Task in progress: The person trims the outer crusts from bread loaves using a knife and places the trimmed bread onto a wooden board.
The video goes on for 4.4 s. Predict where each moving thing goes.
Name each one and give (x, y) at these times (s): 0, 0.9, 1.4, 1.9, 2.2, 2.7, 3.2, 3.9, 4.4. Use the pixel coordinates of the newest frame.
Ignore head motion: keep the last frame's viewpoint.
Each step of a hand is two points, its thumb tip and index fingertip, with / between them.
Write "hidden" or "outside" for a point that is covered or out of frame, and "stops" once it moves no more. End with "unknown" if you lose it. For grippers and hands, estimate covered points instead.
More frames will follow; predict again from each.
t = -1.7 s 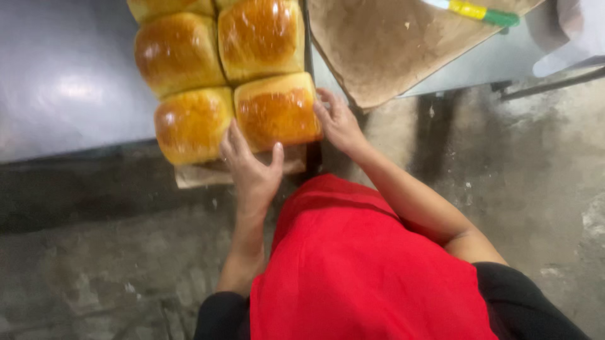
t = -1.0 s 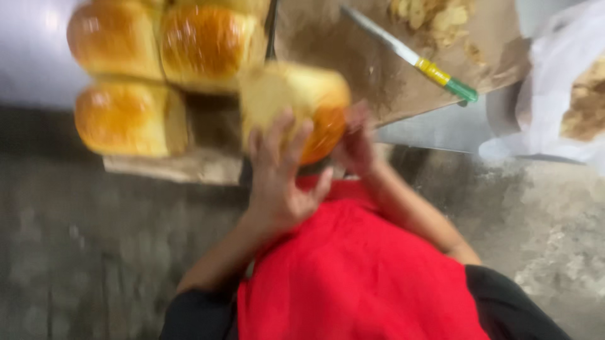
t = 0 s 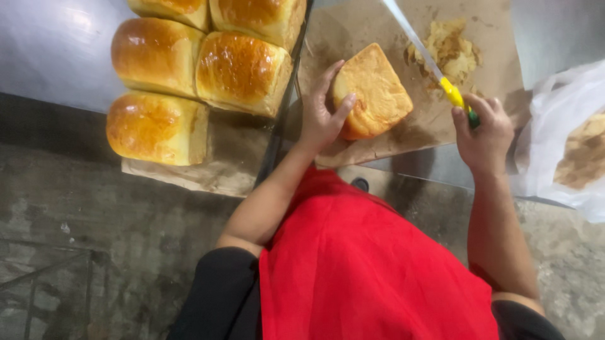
golden bread loaf: (372, 93) (374, 95) (373, 96) (381, 97) (375, 107) (361, 77) (353, 76) (356, 72) (355, 77)
long knife with yellow and green handle: (433, 66) (418, 100) (395, 75) (449, 86) (401, 33) (424, 58) (387, 106) (404, 105) (394, 91)
left hand: (351, 96)/(340, 62) (355, 99)/(345, 65) (358, 104)/(349, 70) (359, 108)/(352, 71) (362, 125)/(357, 88) (366, 120)/(334, 61) (357, 108)/(317, 53) (361, 113)/(338, 71) (361, 118)/(336, 76)
right hand: (456, 112)/(464, 102) (451, 124)/(458, 112) (434, 110)/(442, 95) (462, 135)/(464, 127) (391, 64)/(393, 67) (437, 82)/(441, 84) (426, 138)/(435, 129) (437, 135)/(446, 128) (430, 126)/(437, 119)

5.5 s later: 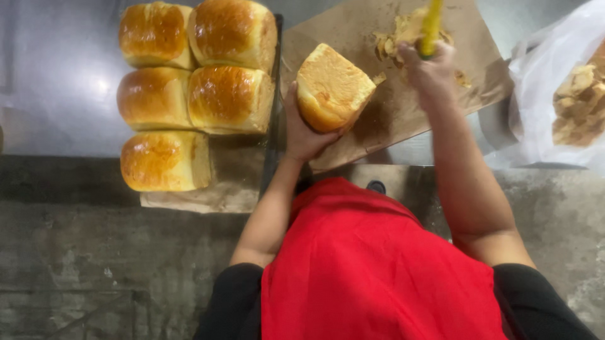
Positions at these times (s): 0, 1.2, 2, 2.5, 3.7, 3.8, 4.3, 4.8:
golden bread loaf: (333, 89) (341, 108) (342, 105) (341, 109) (348, 87) (348, 88) (352, 91) (355, 93)
long knife with yellow and green handle: (433, 17) (353, 78) (387, 95) (366, 87) (358, 101) (396, 111) (417, 120) (431, 117)
left hand: (341, 131)/(292, 82) (329, 97)/(317, 69) (331, 101)/(324, 73) (330, 103)/(326, 74) (351, 108)/(310, 64) (351, 109)/(310, 63) (354, 116)/(316, 67) (356, 120)/(318, 70)
right hand: (401, 45)/(408, 55) (391, 98)/(397, 86) (423, 117)/(430, 105) (409, 111)/(415, 98) (400, 128)/(408, 114) (433, 139)/(444, 128) (455, 148)/(465, 137) (463, 144)/(471, 136)

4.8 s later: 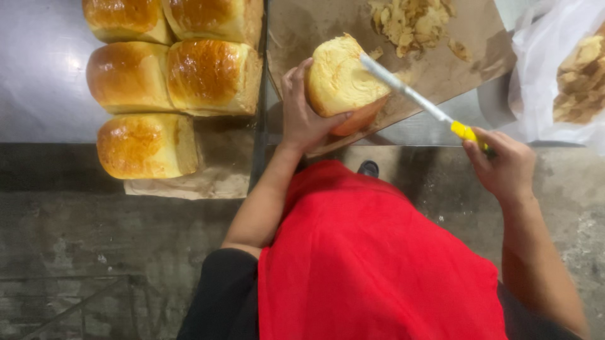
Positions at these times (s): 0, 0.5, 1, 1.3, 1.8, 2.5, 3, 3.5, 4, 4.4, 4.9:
golden bread loaf: (348, 83) (338, 88) (346, 81) (341, 84) (343, 84) (349, 88) (348, 88) (351, 93) (342, 93) (344, 74) (319, 88)
long knife with yellow and green handle: (430, 109) (400, 36) (362, 37) (356, 76) (377, 71) (340, 50) (413, 64) (459, 17) stops
left hand: (349, 112)/(307, 57) (340, 109)/(305, 61) (311, 80)/(307, 70) (307, 76)/(304, 63) (310, 79)/(307, 64) (313, 81)/(313, 69) (316, 83)/(311, 68) (323, 93)/(308, 70) (314, 114)/(297, 84) (337, 145)/(296, 109) (273, 97)/(270, 81)
right hand: (462, 136)/(472, 128) (375, 65)/(378, 69) (402, 62)/(407, 52) (409, 95)/(414, 81) (430, 93)/(439, 79) (396, 68)/(402, 56) (460, 91)/(467, 82) (344, 39)/(341, 36) (400, 80)/(390, 97) (393, 66)/(375, 51) (383, 71)/(377, 48)

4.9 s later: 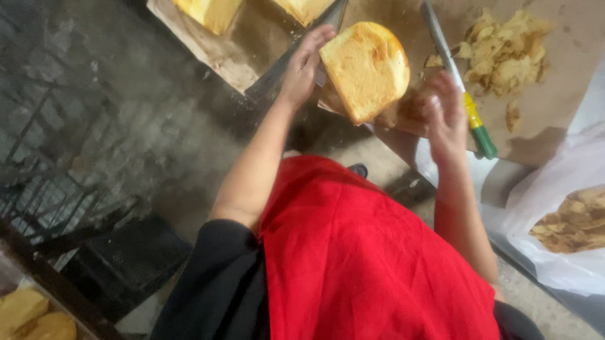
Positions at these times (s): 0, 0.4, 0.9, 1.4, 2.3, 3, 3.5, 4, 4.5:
golden bread loaf: (365, 72) (378, 78) (361, 70) (360, 70) (350, 70) (346, 68) (341, 70) (339, 73) (337, 78)
long knife with yellow and green handle: (458, 83) (458, 83) (423, 87) (440, 77) (384, 98) (395, 85) (412, 22) (497, 57) (412, 85)
left hand: (319, 49)/(327, 32) (323, 40)/(341, 39) (313, 49)/(329, 41) (324, 61)/(328, 43) (332, 45)/(339, 14) (328, 43)/(334, 14) (314, 36)/(324, 17) (297, 66)/(296, 39) (296, 112)/(306, 21)
right hand: (429, 98)/(440, 73) (417, 79)/(405, 74) (423, 106)/(432, 98) (428, 124)/(443, 114) (395, 134)/(406, 122) (402, 132)/(413, 122) (386, 43)/(391, 44) (454, 79)/(461, 72) (388, 116)/(380, 115)

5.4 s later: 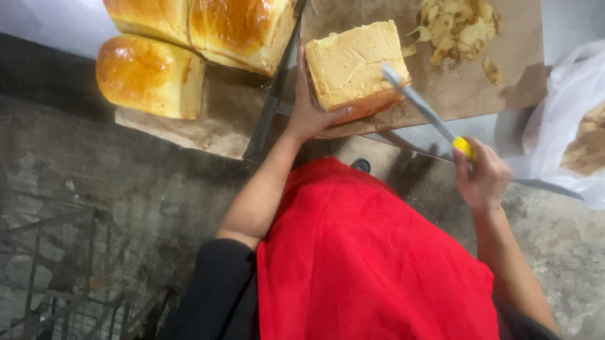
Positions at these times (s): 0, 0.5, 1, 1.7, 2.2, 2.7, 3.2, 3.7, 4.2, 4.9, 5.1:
golden bread loaf: (356, 71) (356, 73) (358, 73) (302, 89) (235, 95) (240, 103) (243, 83) (243, 83) (224, 106) (118, 113) (118, 113)
long knife with yellow and green handle: (437, 123) (432, 67) (424, 64) (424, 64) (424, 64) (424, 64) (424, 64) (424, 64) (424, 64) (374, 65) (359, 57)
golden bread loaf: (149, 76) (149, 76) (149, 76) (149, 76) (149, 76) (149, 76) (149, 76) (147, 94) (99, 134) (276, 93) (328, 116)
left hand: (352, 110)/(299, 49) (355, 116)/(299, 55) (355, 119)/(300, 57) (258, 125)/(245, 98) (232, 141)/(211, 115) (233, 152)/(215, 122) (208, 126)/(186, 113) (158, 114)/(182, 102) (93, 171)/(103, 123) (215, 103)/(242, 81) (275, 91)/(266, 71)
right hand: (455, 149)/(464, 142) (429, 97)/(445, 78) (450, 70)/(469, 49) (344, 103)/(347, 62) (277, 114)/(270, 72) (282, 112)/(278, 81) (240, 35)/(223, 12) (163, 84)/(135, 65) (253, 111)/(235, 91) (399, 108)/(406, 102) (370, 110)/(372, 103)

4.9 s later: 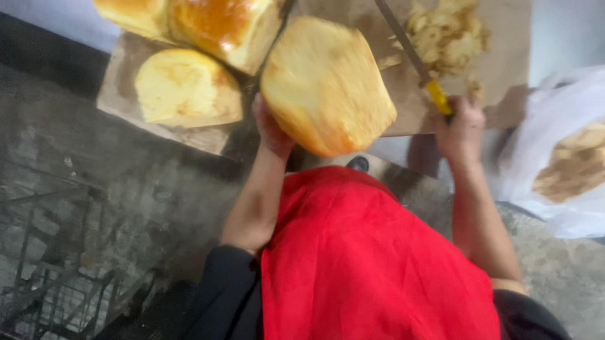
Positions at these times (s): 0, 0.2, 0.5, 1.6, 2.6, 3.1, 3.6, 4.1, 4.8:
long knife with yellow and green handle: (420, 66) (406, 57) (375, 37) (397, 81) (418, 87) (443, 95) (384, 78) (406, 87) (397, 44)
golden bread loaf: (326, 87) (373, 115) (362, 101) (370, 89) (368, 91) (367, 89) (366, 91) (367, 95) (372, 100)
left hand: (257, 94)/(285, 75) (318, 86)/(308, 65) (289, 75)/(308, 74) (358, 108)/(342, 50) (355, 108)/(346, 53) (352, 107)/(345, 53) (350, 110)/(344, 55) (355, 111)/(347, 57) (353, 119)/(346, 62)
right hand: (439, 112)/(447, 106) (409, 112)/(411, 105) (388, 88)/(389, 87) (430, 112)/(435, 95) (443, 120)/(450, 100) (464, 128)/(473, 114) (418, 113)/(422, 96) (438, 122)/(447, 107) (374, 66)/(384, 43)

